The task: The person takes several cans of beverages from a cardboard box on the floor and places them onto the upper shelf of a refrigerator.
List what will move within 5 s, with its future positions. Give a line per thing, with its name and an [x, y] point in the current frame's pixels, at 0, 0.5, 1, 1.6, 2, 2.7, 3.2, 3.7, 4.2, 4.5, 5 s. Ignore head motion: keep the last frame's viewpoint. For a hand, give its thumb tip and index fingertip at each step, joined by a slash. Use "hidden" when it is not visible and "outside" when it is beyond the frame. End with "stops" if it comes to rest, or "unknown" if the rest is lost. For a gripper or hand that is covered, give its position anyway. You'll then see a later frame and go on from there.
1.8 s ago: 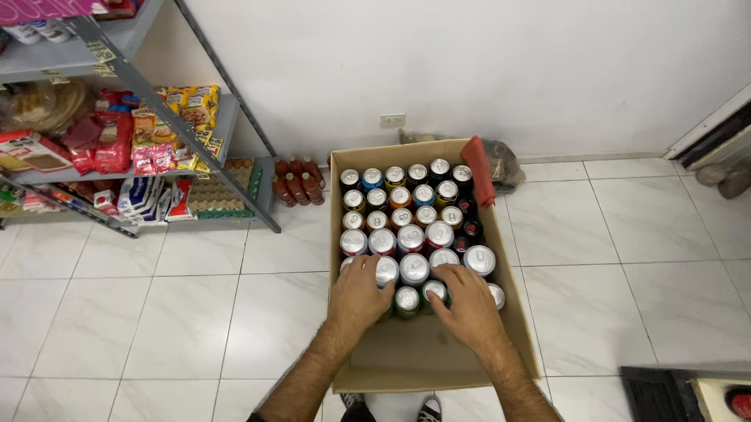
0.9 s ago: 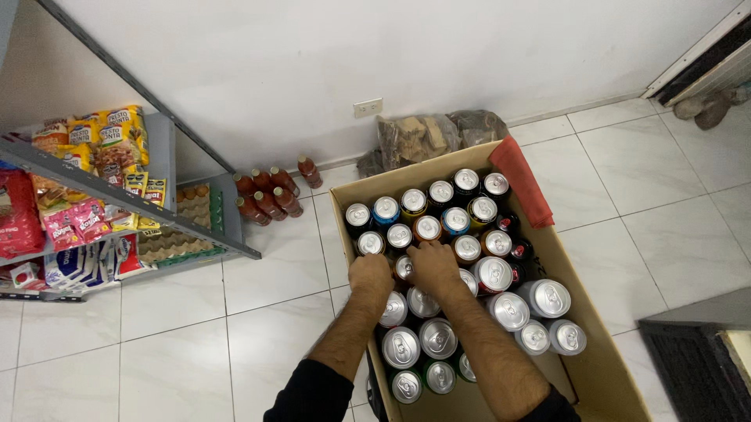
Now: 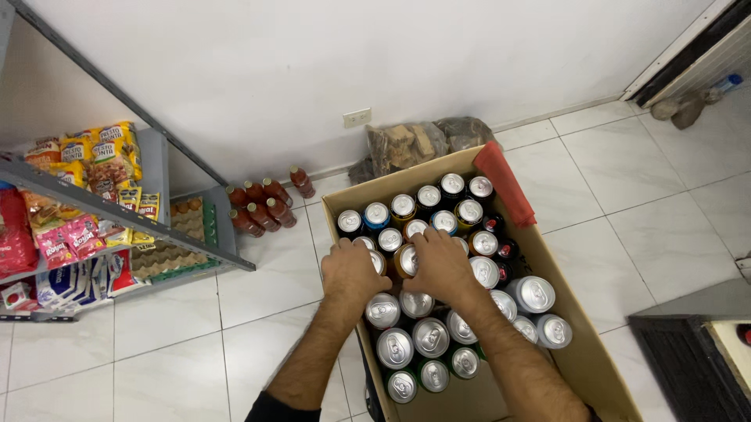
gold Imperial beer can: [374, 263] [431, 263] outside hidden hidden hidden hidden hidden hidden hidden hidden
gold Imperial beer can: [408, 261] [492, 278] outside hidden hidden hidden hidden hidden hidden hidden hidden
left hand: [387, 282]/[356, 253] [441, 286]/[414, 231] outside unknown
right hand: [402, 283]/[414, 243] [480, 284]/[490, 230] outside unknown

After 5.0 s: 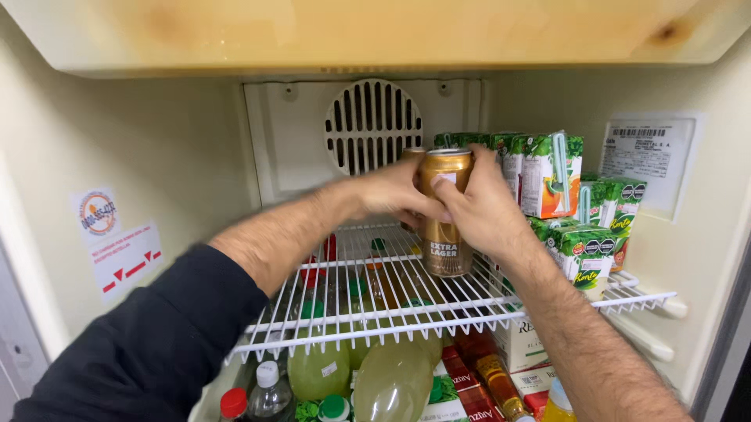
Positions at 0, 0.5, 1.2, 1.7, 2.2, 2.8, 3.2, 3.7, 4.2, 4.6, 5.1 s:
gold Imperial beer can: [447, 212] [423, 197] [416, 191] [426, 169] stops
left hand: [454, 224]/[450, 164] [455, 195]/[420, 174] [440, 187]/[406, 168] [445, 214]/[427, 168] [414, 339]/[368, 262] unknown
right hand: [425, 179]/[464, 148] [452, 203]/[445, 171] [432, 247]/[419, 242] [447, 215]/[441, 182] [404, 273]/[391, 228] unknown

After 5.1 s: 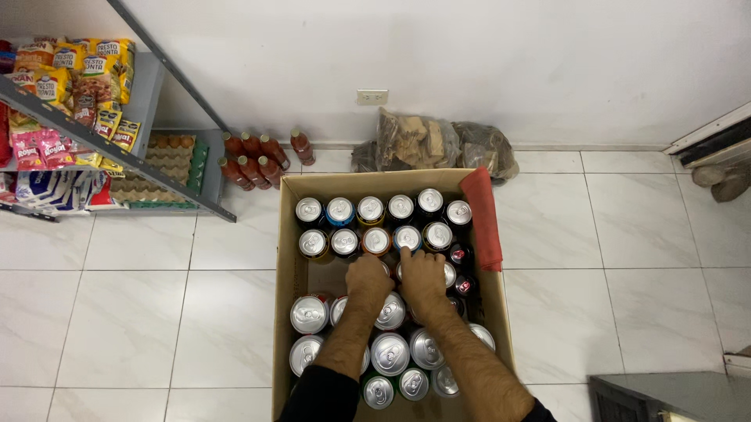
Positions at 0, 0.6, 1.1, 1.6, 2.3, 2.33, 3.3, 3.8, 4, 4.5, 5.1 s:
gold Imperial beer can: [383, 271] [376, 267] [579, 353] hidden hidden hidden hidden hidden hidden hidden hidden
gold Imperial beer can: [402, 272] [429, 271] [660, 362] hidden hidden hidden hidden hidden hidden hidden hidden
left hand: [383, 277]/[371, 270] [392, 282]/[357, 250] [549, 347]/[504, 264] outside unknown
right hand: [408, 272]/[409, 260] [422, 285]/[431, 242] [576, 328]/[624, 254] outside unknown

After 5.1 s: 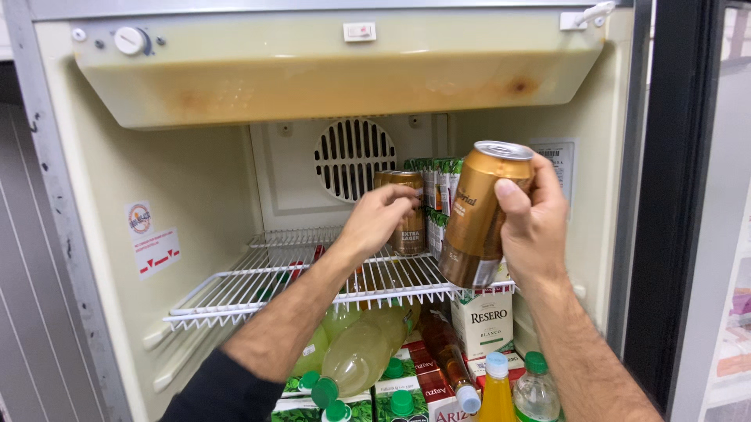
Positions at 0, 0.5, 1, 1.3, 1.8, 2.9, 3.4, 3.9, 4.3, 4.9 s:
gold Imperial beer can: [485, 215] [445, 210] [413, 228] [412, 230] [414, 229] [410, 219] [436, 200] stops
left hand: [415, 209]/[403, 198] [454, 254]/[433, 214] [448, 257]/[397, 228] [441, 270]/[421, 235] [429, 268]/[417, 244] [430, 251]/[388, 228] [389, 307]/[342, 248] outside unknown
right hand: [498, 184]/[508, 151] [459, 179]/[463, 144] [412, 207]/[419, 172] [398, 212]/[413, 179] [410, 210]/[417, 177] [429, 217]/[424, 198] [374, 258]/[364, 238] outside unknown

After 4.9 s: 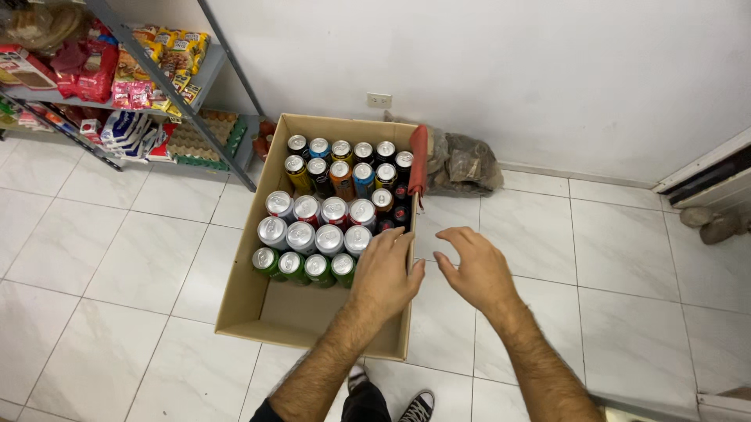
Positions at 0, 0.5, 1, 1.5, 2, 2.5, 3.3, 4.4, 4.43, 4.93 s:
gold Imperial beer can: [383, 202] [383, 202] [385, 222] [387, 203] [430, 189] outside hidden hidden hidden hidden
left hand: [425, 263]/[415, 233] [385, 235]/[379, 218] [383, 225]/[379, 215] [387, 223]/[386, 197] [433, 221]/[438, 177] outside unknown
right hand: [441, 254]/[439, 235] [395, 233]/[396, 215] [394, 239]/[389, 218] [394, 226]/[389, 197] [421, 216]/[441, 169] outside unknown

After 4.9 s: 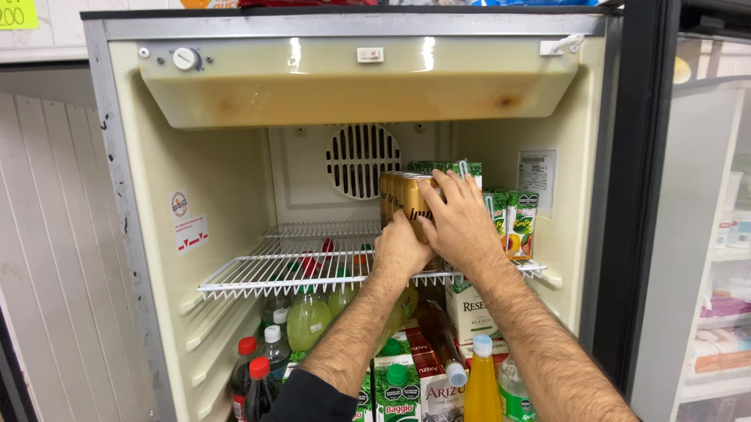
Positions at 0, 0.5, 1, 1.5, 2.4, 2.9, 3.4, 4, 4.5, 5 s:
gold Imperial beer can: [424, 213] [423, 214] [408, 242] hidden hidden hidden hidden hidden hidden hidden
left hand: [430, 242]/[403, 217] [433, 259]/[396, 217] [366, 362]/[313, 303] outside unknown
right hand: [419, 219]/[416, 182] [418, 226]/[418, 185] [337, 304]/[325, 275] outside unknown

